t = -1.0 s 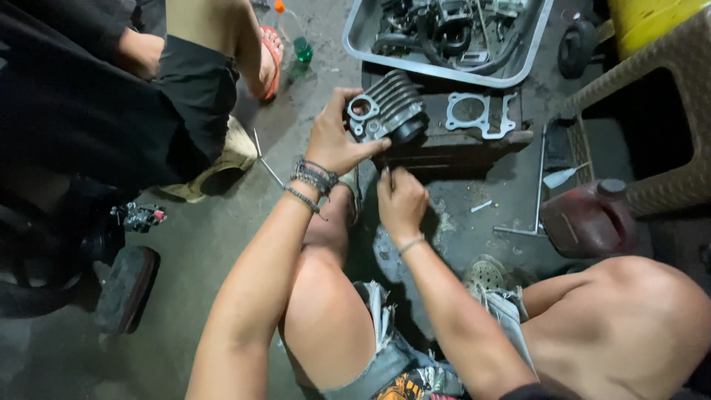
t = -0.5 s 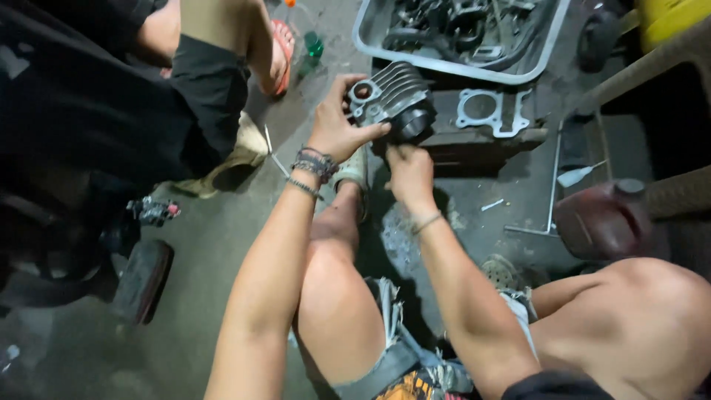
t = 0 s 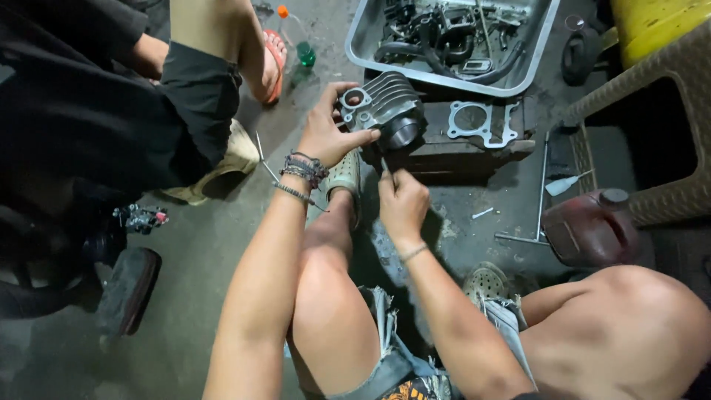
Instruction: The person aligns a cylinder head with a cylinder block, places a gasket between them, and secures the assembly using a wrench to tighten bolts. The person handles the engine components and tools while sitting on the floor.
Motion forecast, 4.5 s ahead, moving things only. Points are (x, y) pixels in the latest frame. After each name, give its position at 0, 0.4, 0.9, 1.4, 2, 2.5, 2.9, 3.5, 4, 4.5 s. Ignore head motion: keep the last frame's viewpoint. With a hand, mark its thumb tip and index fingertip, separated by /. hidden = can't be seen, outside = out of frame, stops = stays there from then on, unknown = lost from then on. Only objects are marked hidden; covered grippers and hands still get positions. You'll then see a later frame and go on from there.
thin metal scraper tool: (384, 166) (382, 169) (388, 176) (392, 165) (394, 166) (397, 157) (395, 159) (395, 162) stops
left hand: (378, 128)/(355, 79) (385, 135)/(361, 85) (387, 141)/(363, 90) (391, 147)/(365, 92) stops
right hand: (388, 174)/(389, 191) (379, 172)/(388, 188) (383, 183)/(394, 196) (395, 162)/(389, 171) (397, 169)/(393, 179) (397, 158)/(391, 167) (393, 163)/(391, 172) (398, 165)/(396, 177) (396, 158)/(392, 171) (398, 169)/(394, 181)

